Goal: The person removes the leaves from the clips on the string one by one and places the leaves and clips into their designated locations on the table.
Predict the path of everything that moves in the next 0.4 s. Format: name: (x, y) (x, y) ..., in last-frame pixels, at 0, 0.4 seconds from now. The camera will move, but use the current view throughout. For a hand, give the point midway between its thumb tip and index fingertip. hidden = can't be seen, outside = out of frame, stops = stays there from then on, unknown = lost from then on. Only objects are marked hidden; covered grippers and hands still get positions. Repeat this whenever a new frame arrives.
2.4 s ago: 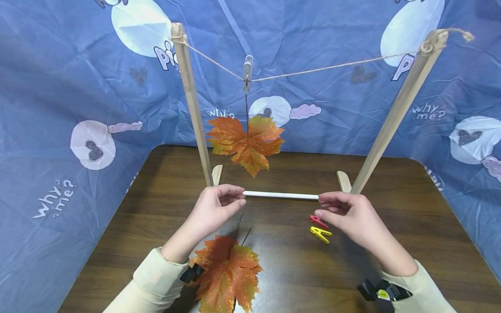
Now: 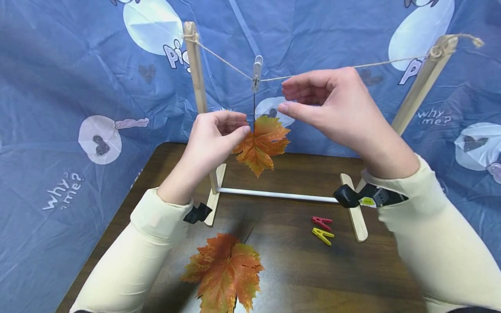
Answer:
left hand: (246, 127) (247, 113)
right hand: (276, 102) (269, 81)

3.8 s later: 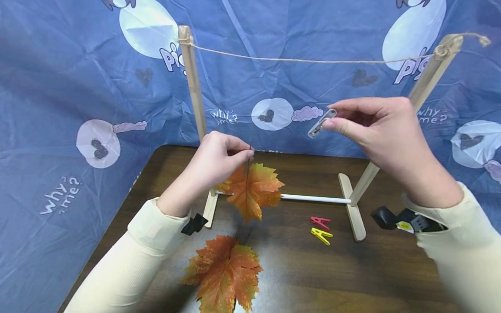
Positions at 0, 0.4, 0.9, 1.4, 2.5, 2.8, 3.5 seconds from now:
orange maple leaf: (249, 189) (243, 201) (239, 216) (233, 233) (229, 266) (230, 274) (233, 279)
gray clothespin: (321, 123) (325, 151) (322, 176) (321, 193) (317, 228) (316, 234) (319, 245)
left hand: (250, 155) (246, 167) (244, 179) (243, 191) (249, 221) (253, 229) (257, 236)
right hand: (320, 120) (321, 152) (319, 180) (315, 192) (316, 226) (313, 230) (318, 245)

